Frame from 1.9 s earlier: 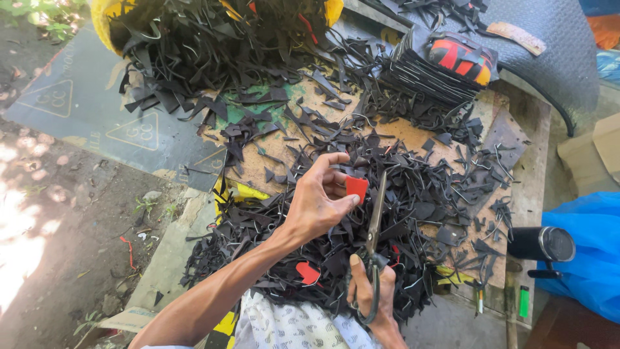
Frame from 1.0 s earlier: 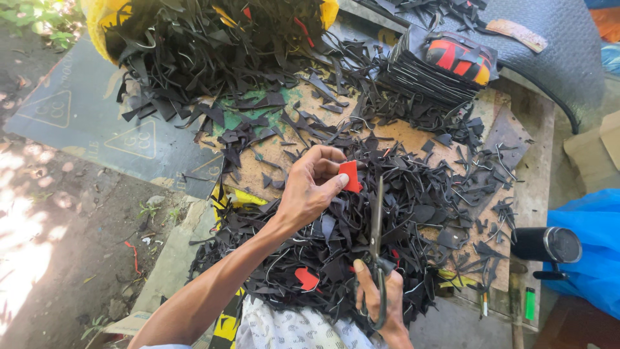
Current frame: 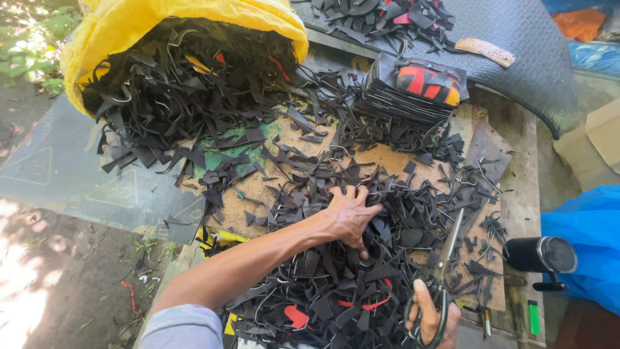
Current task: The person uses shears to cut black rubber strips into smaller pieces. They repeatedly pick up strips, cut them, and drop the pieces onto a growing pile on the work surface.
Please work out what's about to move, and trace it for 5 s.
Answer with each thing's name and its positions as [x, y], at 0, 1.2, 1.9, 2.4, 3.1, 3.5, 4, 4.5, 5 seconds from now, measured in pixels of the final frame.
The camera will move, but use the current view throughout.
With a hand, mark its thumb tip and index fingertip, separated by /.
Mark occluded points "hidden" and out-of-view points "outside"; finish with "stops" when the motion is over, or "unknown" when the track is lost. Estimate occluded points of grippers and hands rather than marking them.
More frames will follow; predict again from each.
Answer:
large black-handled shears: [439, 276] [421, 283] [424, 277] [398, 254] [368, 246] [364, 244] [368, 248] [371, 250] [378, 254]
wide black rubber scrap: hidden [282, 140] [289, 134] [322, 155] [355, 159] [355, 171] [363, 181] [363, 197] [353, 202]
left hand: [359, 261]/[378, 210] [326, 265]/[331, 238] [283, 138]/[273, 130] [321, 175]/[320, 150] [347, 171]/[345, 140] [348, 184]/[346, 154] [353, 192]/[351, 164] [361, 207]/[358, 180] [357, 208]/[347, 183]
right hand: [419, 290]/[415, 294] [409, 290]/[423, 311] [410, 288]/[417, 300] [379, 270]/[387, 286] [342, 272]/[355, 265] [336, 269]/[350, 260] [352, 261]/[353, 275] [350, 264]/[355, 274] [361, 261]/[363, 285]

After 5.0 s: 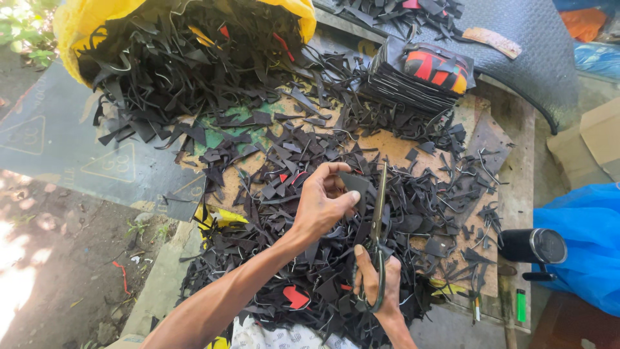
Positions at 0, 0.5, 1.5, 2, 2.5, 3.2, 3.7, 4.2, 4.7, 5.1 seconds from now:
large black-handled shears: [375, 240] [375, 240] [406, 247] [408, 247] [391, 236] [375, 235] [375, 236] [375, 237] [376, 241] [377, 242]
pointed black rubber strip: hidden hidden hidden [380, 160] [362, 161] [372, 162] [373, 167] [375, 168] [378, 175] [380, 178]
left hand: [358, 194]/[348, 169] [345, 175]/[342, 171] [363, 69]/[352, 50] [363, 172]/[368, 150] [356, 169]/[362, 147] [365, 182]/[374, 149] [367, 186]/[374, 152] [368, 190]/[375, 150] [372, 192]/[379, 156] [374, 195]/[382, 158]
right hand: [359, 247]/[359, 270] [357, 249]/[360, 268] [388, 259]/[389, 280] [390, 256]/[390, 275] [373, 251]/[372, 266] [350, 258]/[357, 252] [350, 256]/[357, 254] [349, 256]/[357, 254] [363, 257]/[359, 263] [363, 255]/[361, 273]

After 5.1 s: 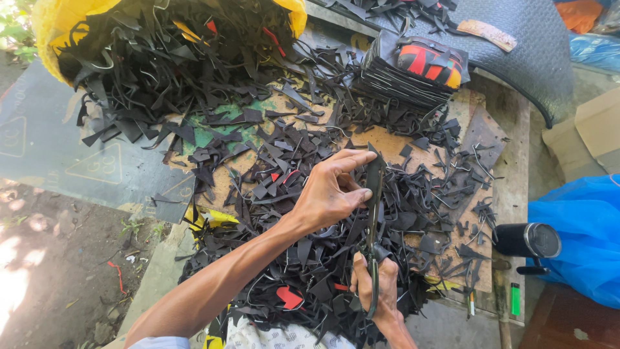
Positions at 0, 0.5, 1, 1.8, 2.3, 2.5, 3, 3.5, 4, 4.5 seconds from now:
large black-handled shears: [372, 240] [369, 241] [375, 239] [378, 239] [378, 240] [377, 240] [386, 234] [376, 237] [376, 238] [368, 239]
pointed black rubber strip: [373, 176] [371, 178] [377, 190] [381, 194] [380, 194] [380, 196] [364, 195] [366, 178] [361, 161] [358, 144]
left hand: [367, 194]/[374, 156] [366, 185]/[375, 157] [369, 201]/[379, 174] [371, 208]/[380, 174] [371, 207]/[380, 174] [373, 209]/[382, 177] [369, 190]/[364, 183] [356, 182]/[352, 173] [348, 169]/[358, 155] [353, 160]/[357, 138]
right hand: [358, 254]/[356, 272] [354, 253]/[354, 272] [352, 252]/[355, 257] [360, 248]/[357, 258] [362, 249]/[358, 266] [361, 249]/[359, 269] [369, 242]/[365, 258] [358, 246]/[359, 263] [357, 246]/[357, 264] [345, 260]/[350, 253]

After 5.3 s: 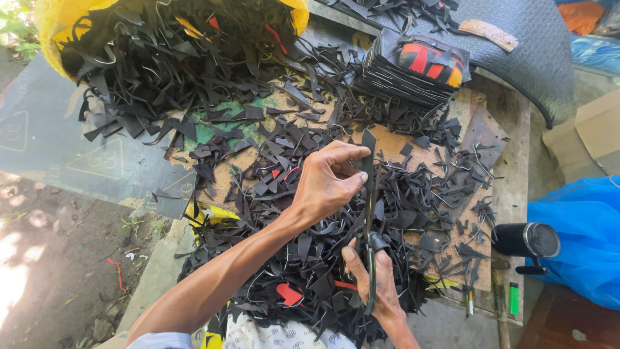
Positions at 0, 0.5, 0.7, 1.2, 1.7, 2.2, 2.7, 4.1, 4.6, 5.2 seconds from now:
large black-handled shears: [368, 236] [372, 238] [372, 238] [371, 241] [370, 242] [373, 241] [374, 242] [379, 241] [377, 243] [374, 250]
pointed black rubber strip: [367, 161] [370, 165] [370, 167] [371, 170] [369, 170] [374, 181] [375, 183] [382, 195] [381, 200] [380, 205]
left hand: [363, 176]/[368, 151] [364, 177]/[370, 147] [365, 179]/[371, 148] [367, 183]/[371, 152] [366, 176]/[371, 153] [369, 191]/[375, 164] [369, 194]/[375, 167] [374, 202]/[382, 180] [375, 208]/[383, 186] [376, 214]/[374, 189]
right hand: [346, 249]/[350, 253] [353, 248]/[353, 253] [355, 251]/[353, 255] [357, 253]/[355, 270] [352, 255]/[354, 270] [351, 255]/[352, 261] [356, 253]/[355, 266] [352, 257]/[356, 263] [358, 253]/[355, 267] [357, 256]/[355, 280]

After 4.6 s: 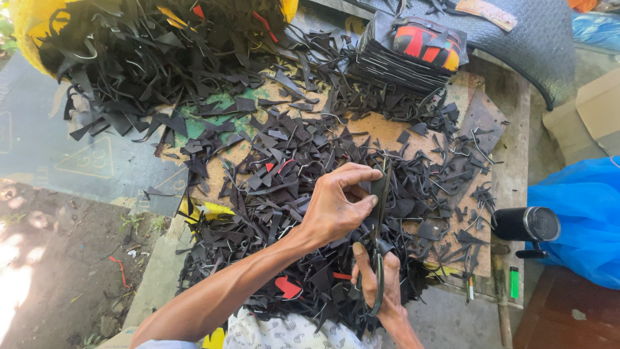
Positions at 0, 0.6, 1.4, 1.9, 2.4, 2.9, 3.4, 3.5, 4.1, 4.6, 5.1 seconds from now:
large black-handled shears: [376, 236] [374, 243] [372, 242] [379, 240] [387, 235] [389, 236] [386, 237] [388, 241] [407, 224] [409, 207] [409, 232]
pointed black rubber strip: [379, 192] [378, 197] [366, 187] [351, 177] hidden hidden hidden hidden hidden hidden hidden
short tapered black rubber scrap: hidden hidden hidden hidden hidden hidden hidden [350, 163] [368, 186] [378, 200] [378, 200]
left hand: [373, 200]/[380, 178] [374, 206]/[371, 181] [362, 185]/[367, 176] [349, 179]/[349, 159] [314, 139]/[326, 151] [330, 160]/[333, 154] [344, 155]/[343, 147] [346, 150]/[345, 145] [367, 160]/[363, 164] [364, 192]/[368, 159] [350, 154]/[359, 144]
right hand: [356, 246]/[354, 260] [356, 248]/[355, 273] [352, 258]/[355, 266] [365, 252]/[365, 276] [374, 244]/[373, 263] [374, 246]/[375, 265] [373, 249]/[374, 270] [374, 249]/[375, 269] [394, 234]/[382, 244] [384, 219]/[380, 226] [390, 236]/[385, 248]

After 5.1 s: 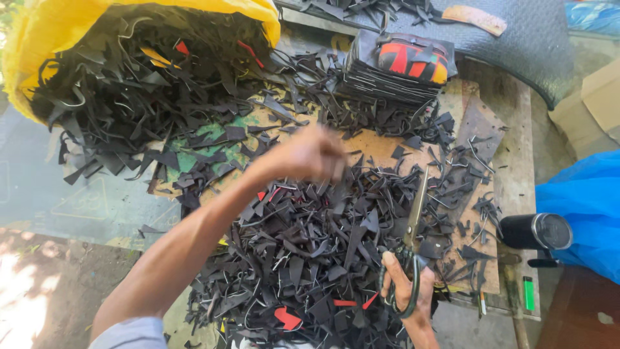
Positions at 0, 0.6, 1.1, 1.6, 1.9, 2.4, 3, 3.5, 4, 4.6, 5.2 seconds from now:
large black-handled shears: [408, 247] [414, 246] [402, 243] [403, 217] [419, 199] [407, 206] [371, 245] [374, 238] [378, 251] [396, 261] [369, 243]
long curved black rubber strip: [355, 243] [360, 236] [348, 208] [359, 202] [363, 206] [339, 188] [329, 170] [347, 188] [353, 201] [367, 190] [348, 147]
left hand: [338, 173]/[347, 162] [358, 234]/[353, 213] [343, 192]/[337, 191] [352, 209]/[350, 189] [344, 206]/[337, 192] [356, 195]/[357, 192] [347, 168]/[348, 166] [364, 195]/[364, 195] [370, 208]/[370, 210] [372, 209]/[372, 202] [347, 175]/[349, 154]
right hand: [388, 252]/[384, 265] [395, 255]/[391, 266] [381, 255]/[378, 261] [381, 230]/[376, 234] [385, 207]/[385, 213] [379, 220]/[376, 231] [347, 273]/[351, 259] [349, 262]/[352, 254] [359, 261]/[356, 271] [375, 269]/[368, 288] [347, 267]/[350, 262]

